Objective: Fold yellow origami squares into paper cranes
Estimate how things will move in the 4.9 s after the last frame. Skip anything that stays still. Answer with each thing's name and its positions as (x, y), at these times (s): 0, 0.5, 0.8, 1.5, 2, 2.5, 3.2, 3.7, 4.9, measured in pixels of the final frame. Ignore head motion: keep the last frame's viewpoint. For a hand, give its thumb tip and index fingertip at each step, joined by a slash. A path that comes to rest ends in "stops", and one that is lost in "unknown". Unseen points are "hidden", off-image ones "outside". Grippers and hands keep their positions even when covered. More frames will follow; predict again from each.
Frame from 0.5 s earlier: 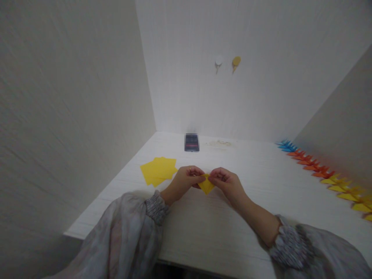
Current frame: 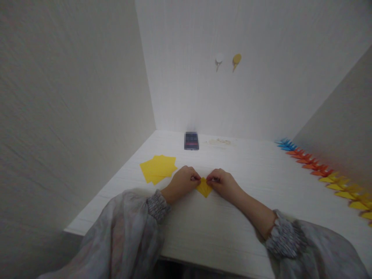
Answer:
left hand: (199, 181)/(201, 180) (198, 181)/(202, 181) (198, 184)/(201, 184) (200, 186)/(203, 186) (203, 186)/(202, 187) (204, 186)/(204, 188) (199, 184)/(195, 187) (199, 183)/(195, 187) (201, 187)/(199, 189)
right hand: (210, 181)/(207, 182) (210, 182)/(207, 184) (210, 184)/(206, 186) (211, 184)/(208, 191) (210, 184)/(207, 183) (213, 187)/(204, 187) (212, 187)/(205, 187) (211, 187)/(205, 188) (214, 188)/(209, 191)

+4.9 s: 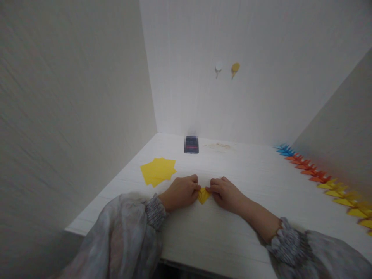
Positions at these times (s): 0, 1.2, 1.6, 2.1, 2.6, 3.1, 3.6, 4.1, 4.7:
partly folded yellow origami paper: (203, 195) (202, 180) (205, 179) (207, 176) (204, 176) stops
left hand: (200, 191)/(197, 193) (203, 171)/(200, 178) (202, 173)/(202, 175) (205, 180)/(202, 167) (205, 174)/(199, 173) (204, 173)/(200, 172) stops
right hand: (212, 193)/(207, 195) (206, 180)/(209, 171) (210, 178)/(211, 174) (213, 174)/(215, 170) (201, 182)/(211, 165) (213, 174)/(209, 173) (210, 175)/(208, 175) (210, 175)/(209, 177) (211, 175)/(209, 178)

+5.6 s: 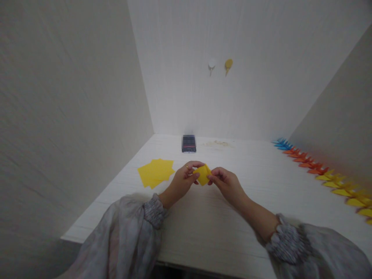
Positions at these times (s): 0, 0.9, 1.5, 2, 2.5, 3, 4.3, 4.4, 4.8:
left hand: (202, 174)/(204, 166) (202, 178)/(202, 167) (201, 179)/(202, 168) (200, 179)/(202, 170) (202, 180)/(203, 171) (205, 182)/(200, 174) (203, 177)/(206, 165) (204, 178)/(205, 164) (204, 178)/(199, 158)
right hand: (209, 176)/(210, 178) (209, 178)/(209, 175) (209, 179)/(206, 172) (208, 180)/(207, 172) (205, 182)/(205, 179) (206, 184)/(206, 179) (209, 184)/(206, 182) (209, 184)/(205, 181) (208, 186)/(205, 187)

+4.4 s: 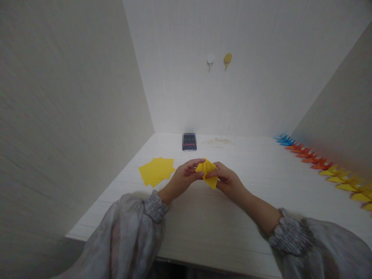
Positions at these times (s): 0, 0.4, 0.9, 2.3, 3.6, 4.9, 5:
partly folded yellow origami paper: (208, 171) (205, 172) (199, 163) (203, 163) (200, 166) stops
left hand: (204, 175)/(205, 161) (204, 175)/(199, 156) (196, 165)/(192, 152) (201, 167)/(193, 151) (202, 169)/(195, 158) stops
right hand: (209, 181)/(206, 178) (208, 183)/(205, 184) (201, 178)/(202, 171) (205, 168)/(206, 172) (208, 168)/(205, 174) (213, 164)/(209, 173) (209, 167)/(208, 173)

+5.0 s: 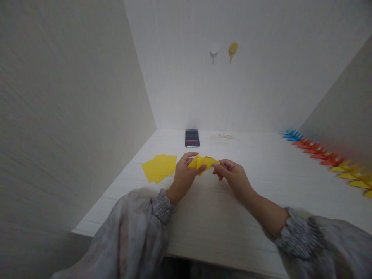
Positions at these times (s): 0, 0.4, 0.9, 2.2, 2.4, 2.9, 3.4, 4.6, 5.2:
partly folded yellow origami paper: (203, 163) (207, 164) (213, 165) (212, 171) (211, 174) (212, 176) (210, 177) (210, 172) (209, 172)
left hand: (207, 166)/(198, 155) (208, 168)/(200, 157) (207, 166)/(201, 152) (212, 171)/(210, 164) (211, 172)/(211, 166) (212, 174)/(211, 170) (212, 172)/(209, 166) (209, 170)/(205, 164) (209, 170)/(205, 164)
right hand: (214, 164)/(214, 169) (212, 167)/(213, 173) (218, 165)/(220, 172) (214, 168)/(212, 162) (215, 168)/(212, 167) (217, 170)/(214, 171) (217, 171)/(213, 173) (222, 165)/(215, 165) (213, 166)/(214, 167)

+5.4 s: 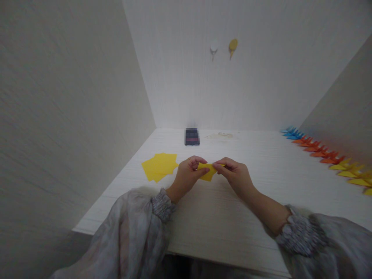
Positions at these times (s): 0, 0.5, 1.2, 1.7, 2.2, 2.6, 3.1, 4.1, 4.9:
partly folded yellow origami paper: (210, 171) (210, 172) (210, 171) (210, 171) (211, 173) (210, 172) (210, 172) (211, 178) (216, 179)
left hand: (210, 170)/(206, 163) (211, 171)/(207, 164) (209, 171)/(205, 163) (209, 170)/(205, 162) (212, 172)/(207, 164) (210, 171)/(205, 164) (211, 171)/(206, 163) (215, 176)/(208, 160) (214, 178)/(211, 163)
right hand: (215, 165)/(214, 168) (218, 163)/(216, 168) (222, 159)/(221, 166) (221, 162)/(220, 164) (224, 163)/(223, 164) (228, 157)/(227, 161) (221, 162)/(223, 169) (213, 167)/(214, 172) (216, 169)/(217, 172)

